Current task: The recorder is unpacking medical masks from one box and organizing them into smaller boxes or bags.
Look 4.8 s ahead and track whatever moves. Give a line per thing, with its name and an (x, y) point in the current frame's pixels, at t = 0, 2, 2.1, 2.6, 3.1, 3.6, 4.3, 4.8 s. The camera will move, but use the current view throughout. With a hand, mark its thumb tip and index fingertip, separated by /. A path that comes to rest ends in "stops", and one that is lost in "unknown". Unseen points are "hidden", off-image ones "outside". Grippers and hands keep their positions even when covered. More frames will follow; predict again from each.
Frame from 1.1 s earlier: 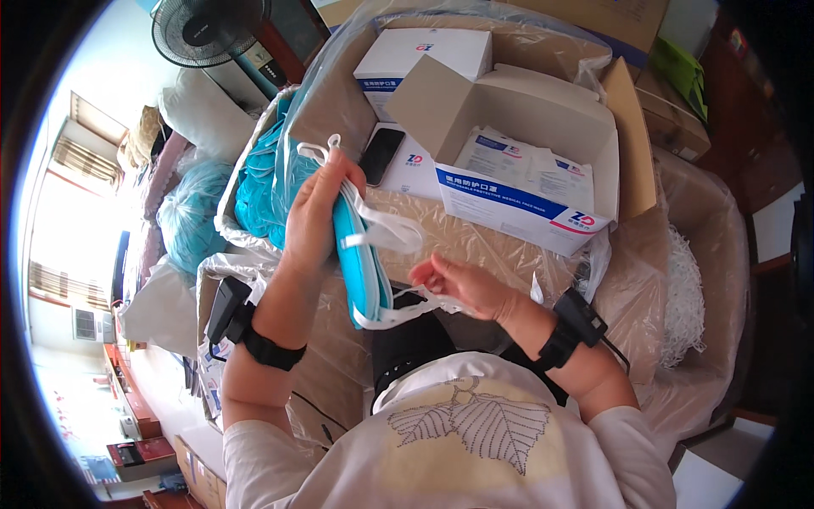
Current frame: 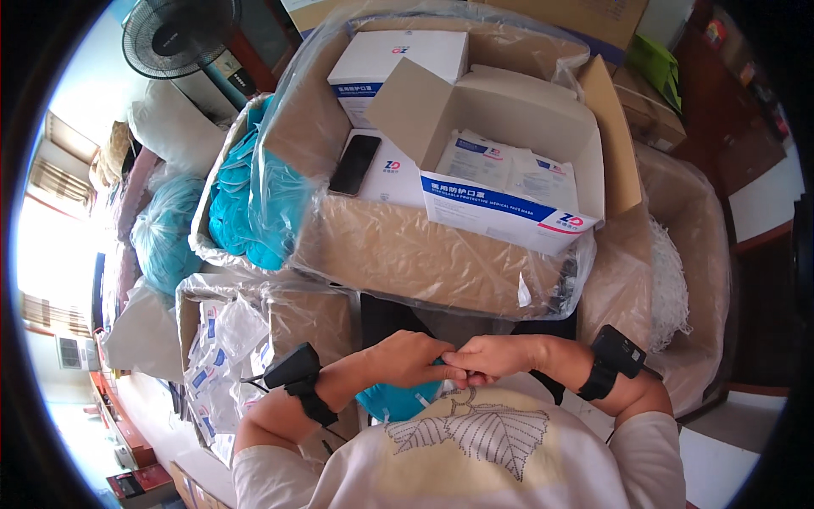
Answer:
teal folded masks: (398, 397) (366, 316) (376, 305) (398, 354) (392, 329) (391, 323) (406, 354) (328, 311)
white elastic mask straps: hidden hidden hidden hidden hidden hidden (428, 290) (447, 232)
left hand: (457, 373)/(444, 364) (335, 237)/(363, 245) (339, 232)/(367, 243) (415, 296)/(412, 296) (409, 270)/(394, 287) (398, 272)/(386, 287) (407, 296)/(408, 304) (306, 250)/(326, 278)
right hand: (446, 357)/(463, 387) (439, 311)/(437, 300) (408, 319)/(410, 300) (408, 312)/(406, 317) (408, 305)/(417, 305) (408, 321)/(414, 324) (401, 336)/(412, 340) (448, 250)/(448, 258)

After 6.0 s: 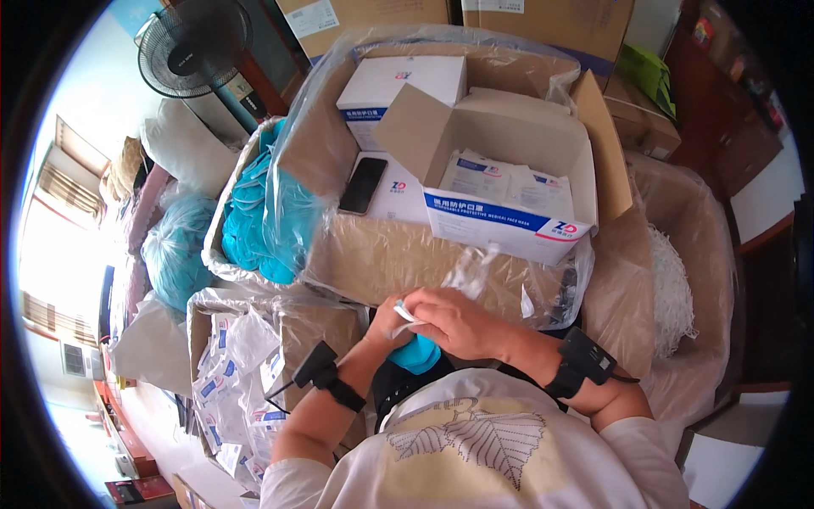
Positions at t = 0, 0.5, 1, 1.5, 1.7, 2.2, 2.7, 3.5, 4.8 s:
teal folded masks: (416, 352) (336, 261) (357, 297) (224, 225) (248, 223) hidden hidden hidden hidden
white elastic mask straps: (468, 274) (413, 319) (683, 236) hidden hidden hidden hidden hidden hidden
white mask packet: (481, 177) (481, 177) (481, 177) (481, 177) (481, 177) (481, 177) (476, 177) (479, 166) (432, 338)
left hand: (421, 307)/(424, 301) (327, 228)/(328, 238) (331, 266)/(356, 268) (219, 243)/(217, 234) (242, 234)/(240, 236) (331, 248)/(332, 241) (470, 262)/(471, 223) (465, 248)/(471, 225) (461, 294)/(447, 294)
right hand: (419, 321)/(420, 313) (420, 386)/(431, 376) (703, 235)/(704, 240) (669, 201)/(665, 197) (651, 176)/(647, 174) (516, 175)/(522, 174) (487, 164)/(494, 164) (498, 168)/(501, 151) (480, 295)/(490, 289)

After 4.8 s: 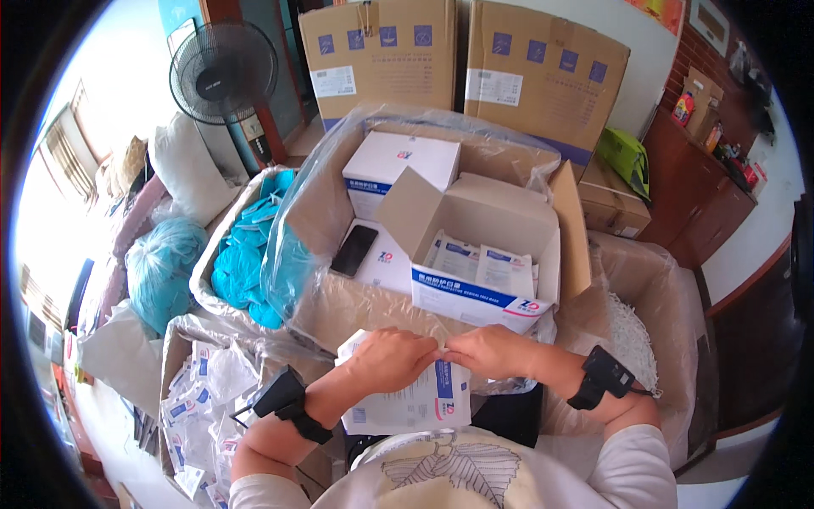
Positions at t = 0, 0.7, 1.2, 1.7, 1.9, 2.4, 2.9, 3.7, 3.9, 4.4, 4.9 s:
white mask packet: (410, 388) (381, 362) (378, 385) (370, 387) (360, 386) (278, 370) (284, 436) (242, 397) hidden hidden hidden
teal folded masks: hidden (365, 318) (396, 372) (379, 353) (375, 334) (364, 234) (305, 397) (378, 303) (385, 331) (393, 347) (442, 344)
left hand: (435, 356)/(422, 355) (344, 290)/(348, 302) (377, 330)/(376, 333) (351, 338)/(351, 348) (325, 336)/(332, 348) (230, 373)/(245, 380) (274, 379)/(274, 382) (272, 433)/(271, 429) (279, 443)/(280, 437) (235, 426)/(238, 427) (421, 368)/(399, 328)
right hand: (450, 357)/(459, 353) (435, 407)/(442, 397) (398, 371)/(407, 358) (400, 350)/(393, 337) (397, 329)/(387, 318) (389, 241)/(380, 235) (298, 381)/(291, 362) (391, 285)/(389, 278) (400, 312)/(398, 304) (420, 331)/(410, 326) (468, 346)/(460, 336)

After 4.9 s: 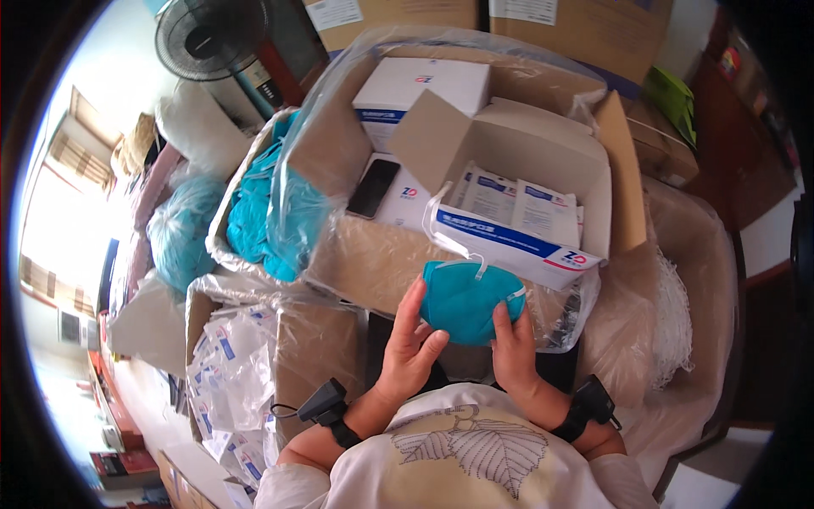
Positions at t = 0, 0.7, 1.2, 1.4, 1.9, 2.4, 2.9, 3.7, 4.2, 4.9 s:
teal folded masks: (471, 302) (427, 310) (355, 310) (367, 314) (390, 330) (410, 357) (341, 357) (324, 338) (332, 350) (302, 330)
left hand: (444, 333)/(420, 282) (423, 328)/(415, 314) (345, 324)/(337, 305) (354, 333)/(347, 311) (405, 291)/(405, 254) (469, 307)/(456, 297) (391, 290)/(378, 308) (368, 247)/(376, 282) (379, 264)/(390, 284) (309, 242)/(322, 265)
right hand: (502, 305)/(493, 290) (474, 331)/(491, 261) (465, 342)/(461, 311) (446, 335)/(450, 270) (417, 334)/(424, 331) (434, 334)/(434, 326) (478, 332)/(473, 337) (481, 337)/(469, 349) (443, 333)/(433, 329) (421, 343)/(403, 351)

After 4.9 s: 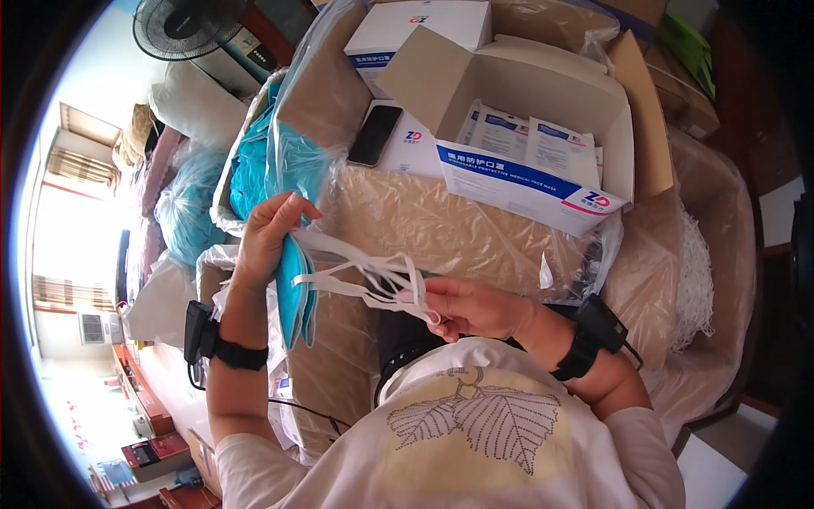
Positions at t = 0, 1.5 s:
teal folded masks: (296, 290) (439, 343)
left hand: (296, 195)/(314, 218) (464, 291)/(468, 283)
right hand: (427, 296)/(409, 306) (467, 287)/(469, 269)

